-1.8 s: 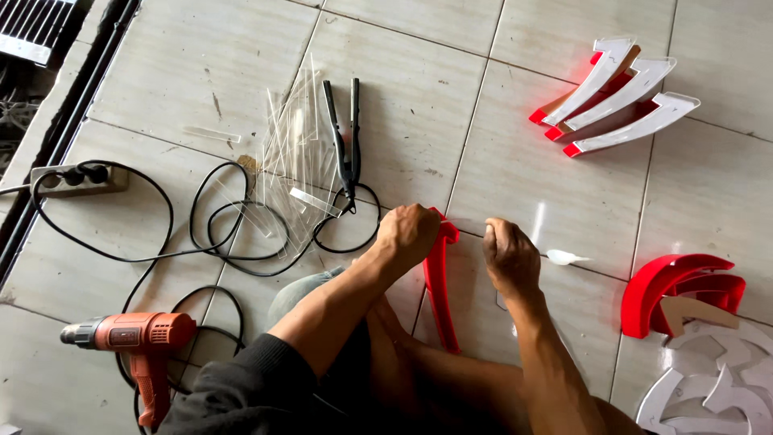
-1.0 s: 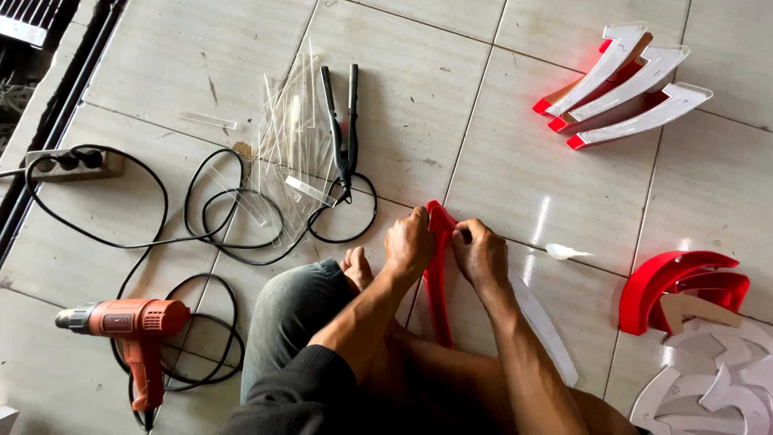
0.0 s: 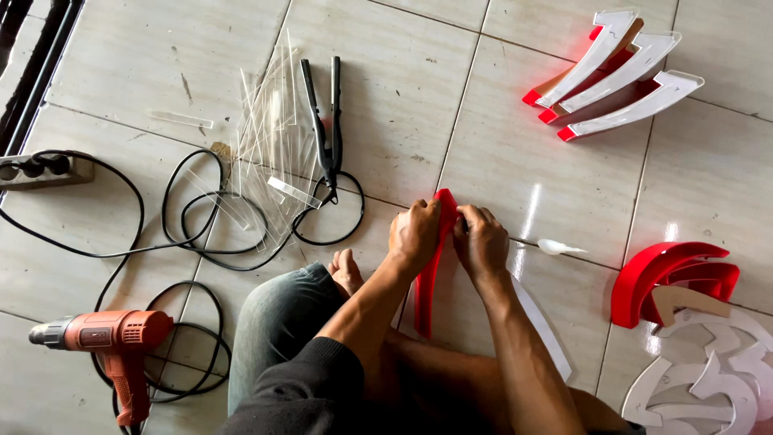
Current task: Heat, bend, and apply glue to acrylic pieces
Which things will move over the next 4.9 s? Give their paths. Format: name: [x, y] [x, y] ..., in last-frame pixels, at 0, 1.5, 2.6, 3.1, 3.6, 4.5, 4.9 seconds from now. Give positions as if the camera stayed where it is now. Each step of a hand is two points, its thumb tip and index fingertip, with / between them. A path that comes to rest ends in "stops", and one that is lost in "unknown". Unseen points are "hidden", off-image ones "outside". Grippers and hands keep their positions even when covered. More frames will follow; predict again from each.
left hand: [429, 227]/[434, 213] [430, 218]/[434, 208] [433, 214]/[442, 203] [434, 214]/[443, 202] [434, 218]/[443, 207] [432, 217]/[442, 206] [435, 223]/[450, 192]

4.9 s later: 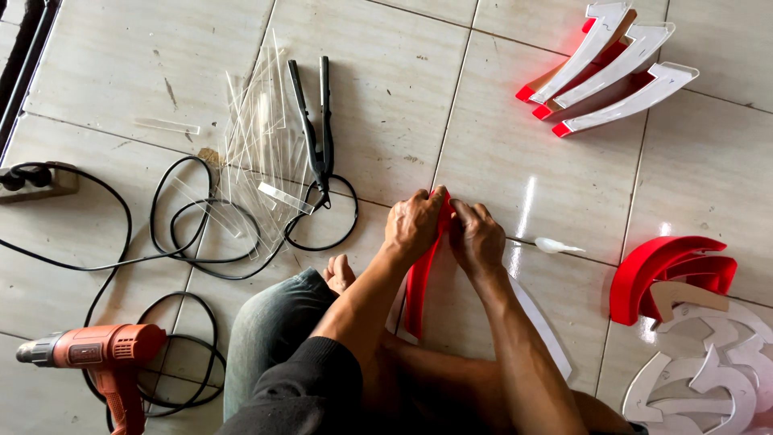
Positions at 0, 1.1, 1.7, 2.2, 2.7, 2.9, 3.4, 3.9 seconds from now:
red acrylic letter shell: [422, 263] [420, 269] [419, 281] [416, 277] [423, 266] stops
left hand: [430, 223]/[444, 192] [431, 230]/[440, 193] [442, 222]/[429, 196] [434, 216]/[426, 184] [427, 219]/[436, 184] [432, 222]/[442, 195] [427, 229]/[433, 183] [428, 228]/[435, 178]

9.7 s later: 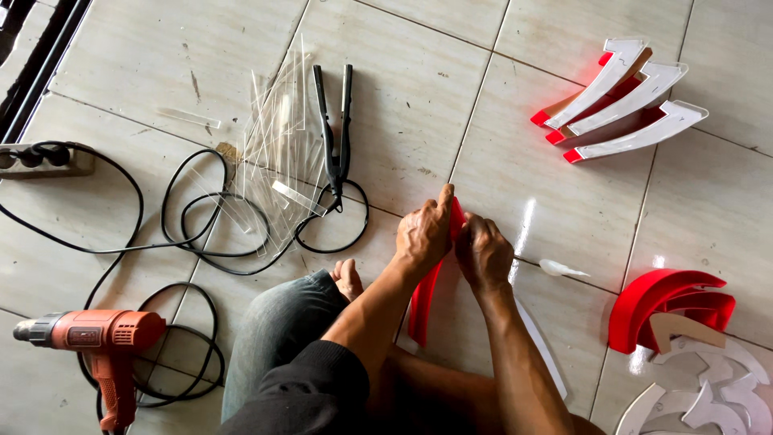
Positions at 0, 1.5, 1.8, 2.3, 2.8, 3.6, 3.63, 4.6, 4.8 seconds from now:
red acrylic letter shell: [429, 277] [399, 215] stops
flat white letter backing: [535, 336] [535, 336] [535, 336] [548, 295] [546, 267] [536, 238] [536, 238] [545, 212] [560, 200]
bent clear acrylic strip: hidden [527, 238] [510, 249] [486, 263] [474, 252] stops
left hand: [441, 240]/[448, 187] [489, 278]/[494, 265] [441, 261]/[443, 257] [479, 279]/[478, 270] [462, 270]/[465, 261] [466, 264]/[464, 259] stops
right hand: [470, 226]/[465, 216] [525, 273]/[524, 272] [496, 294]/[492, 293] [507, 302]/[507, 303] [489, 289]/[491, 284] [490, 285]/[488, 277] stops

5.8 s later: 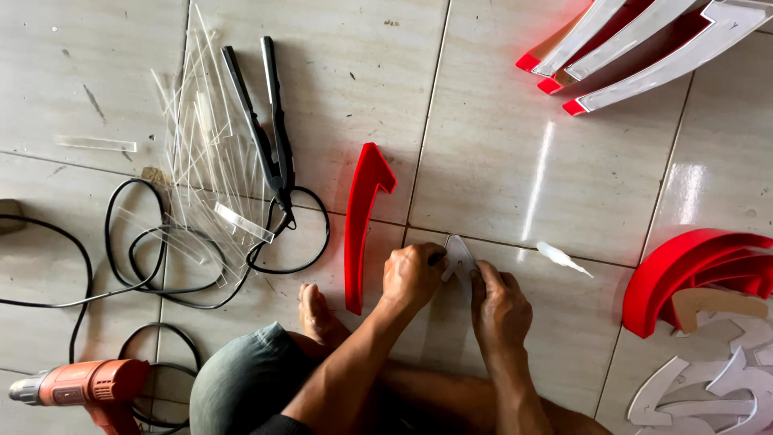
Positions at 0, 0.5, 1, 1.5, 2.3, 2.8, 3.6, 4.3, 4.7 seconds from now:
flat white letter backing: [463, 262] [462, 268] [461, 269] [464, 270] [465, 269] [480, 304] [472, 274] [477, 280] [480, 283]
small white glue bottle: [557, 255] [557, 255] [557, 255] [557, 255] [557, 255] [557, 255] [489, 288] [468, 302] [463, 306]
right hand: [475, 276]/[477, 264] [474, 274]/[475, 266] [474, 273]/[475, 266] [477, 274]/[476, 267] [475, 276]/[476, 268] [515, 286]/[518, 278] [481, 302]/[487, 303] [465, 312]/[465, 297] [458, 325]/[458, 315]

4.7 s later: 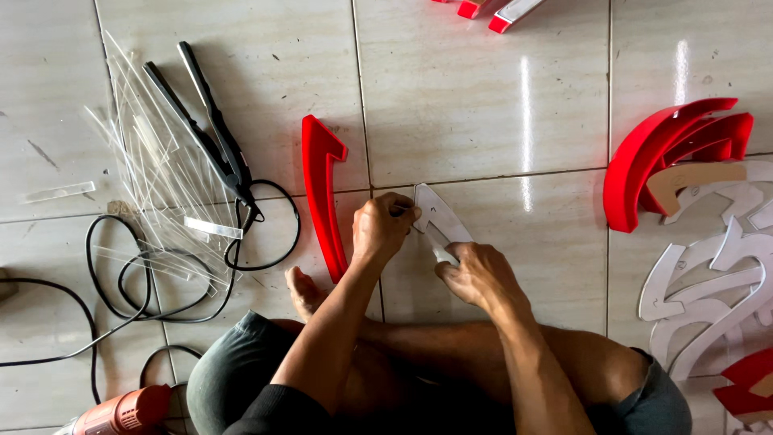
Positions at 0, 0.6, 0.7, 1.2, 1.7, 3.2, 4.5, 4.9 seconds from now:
red acrylic letter shell: [319, 193] [319, 193] [319, 193] [319, 193] [319, 193] [319, 193] [319, 193] [295, 199]
flat white letter backing: [447, 222] [460, 242] [458, 242] [429, 207] [422, 207] [425, 209] [437, 221] [427, 223]
small white glue bottle: [443, 253] [494, 175] stops
bent clear acrylic strip: [417, 195] [415, 195] [414, 195] [411, 196] [411, 196] [415, 197] [415, 200] [396, 212]
left hand: [414, 212]/[412, 205] [412, 213]/[408, 207] [412, 213]/[408, 207] [410, 213]/[409, 207] [411, 214]/[409, 209] [414, 216]/[412, 209] [411, 215]/[410, 209] [337, 144]/[345, 143]
right hand: [441, 271]/[442, 263] [487, 187]/[495, 172] [486, 188]/[496, 169] [425, 210]/[430, 190] [427, 200]/[421, 189] [432, 201]/[433, 186] [441, 247]/[451, 208] [448, 248]/[445, 212]

